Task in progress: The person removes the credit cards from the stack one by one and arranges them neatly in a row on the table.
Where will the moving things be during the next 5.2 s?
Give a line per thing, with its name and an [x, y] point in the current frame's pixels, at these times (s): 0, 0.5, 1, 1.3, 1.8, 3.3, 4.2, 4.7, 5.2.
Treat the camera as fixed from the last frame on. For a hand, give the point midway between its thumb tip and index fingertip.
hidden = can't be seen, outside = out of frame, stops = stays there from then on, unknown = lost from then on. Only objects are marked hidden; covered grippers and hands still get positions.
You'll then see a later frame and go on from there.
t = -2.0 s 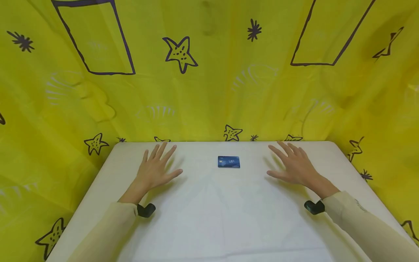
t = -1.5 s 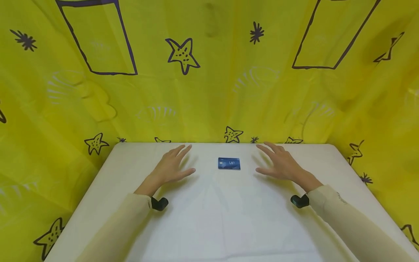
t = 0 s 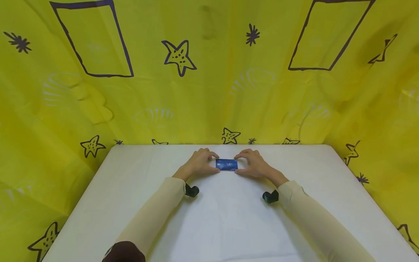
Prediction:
blue VIP card: [227, 164] [227, 165] [227, 165] [226, 163] [219, 160] [195, 164] [174, 174] [166, 181] [161, 187]
left hand: [222, 165] [222, 166] [223, 165] [221, 164] [215, 162] [190, 166] [168, 176] [160, 183] [155, 189]
right hand: [238, 166] [238, 167] [238, 166] [237, 164] [232, 161] [207, 166] [186, 175] [178, 183] [173, 188]

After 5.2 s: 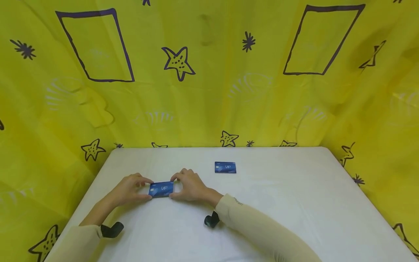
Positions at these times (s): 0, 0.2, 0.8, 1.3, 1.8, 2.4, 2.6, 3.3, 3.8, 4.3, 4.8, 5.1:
left hand: [155, 191] [154, 191] [150, 192] [150, 192] [150, 192] [150, 192] [150, 192] [150, 191] [152, 186] [156, 181] [160, 178] [166, 176]
right hand: [172, 189] [171, 190] [167, 190] [167, 191] [167, 191] [167, 191] [167, 191] [168, 190] [171, 187] [177, 183] [183, 179] [190, 175]

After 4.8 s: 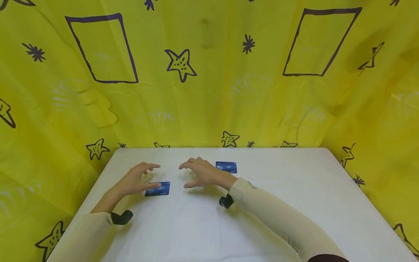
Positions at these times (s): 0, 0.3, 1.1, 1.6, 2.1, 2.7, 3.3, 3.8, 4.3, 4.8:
left hand: [163, 177] [168, 175] [184, 168] [195, 165] [205, 163] [215, 164] [220, 166] stops
right hand: [184, 178] [192, 174] [212, 166] [223, 163] [229, 163] [234, 164] [236, 167] stops

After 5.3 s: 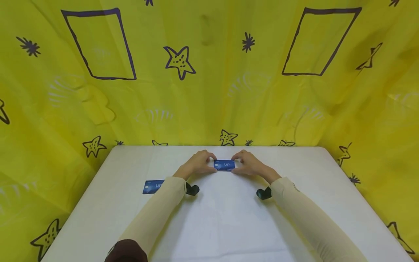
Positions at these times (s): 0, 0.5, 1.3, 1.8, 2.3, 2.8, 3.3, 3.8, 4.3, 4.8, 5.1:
blue VIP card: [225, 165] [224, 163] [219, 162] [213, 164] [204, 167] [195, 173] [187, 176] [183, 181] [180, 184] stops
left hand: [220, 166] [219, 165] [214, 164] [207, 166] [199, 170] [189, 175] [181, 179] [176, 184] [174, 186] stops
right hand: [235, 166] [235, 165] [230, 163] [224, 165] [215, 169] [206, 173] [198, 177] [194, 182] [190, 184] stops

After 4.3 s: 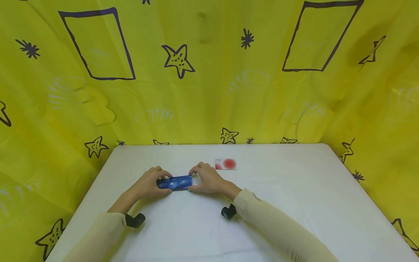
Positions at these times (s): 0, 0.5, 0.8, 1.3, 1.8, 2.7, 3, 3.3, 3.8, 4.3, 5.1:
left hand: [175, 185] [175, 186] [175, 186] [175, 186] [175, 186] [175, 186] [175, 186] [175, 186] [174, 179] [176, 172] [192, 166]
right hand: [191, 183] [191, 184] [191, 184] [191, 184] [191, 185] [191, 185] [191, 185] [191, 184] [193, 181] [196, 176] [211, 167]

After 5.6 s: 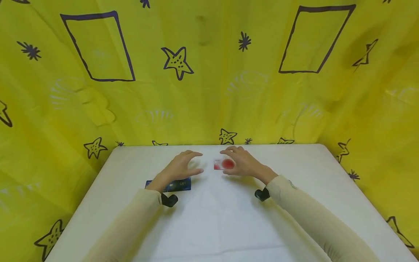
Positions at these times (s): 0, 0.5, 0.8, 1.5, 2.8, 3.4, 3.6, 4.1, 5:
left hand: [205, 163] [215, 162] [220, 163] stops
right hand: [225, 163] [230, 163] stops

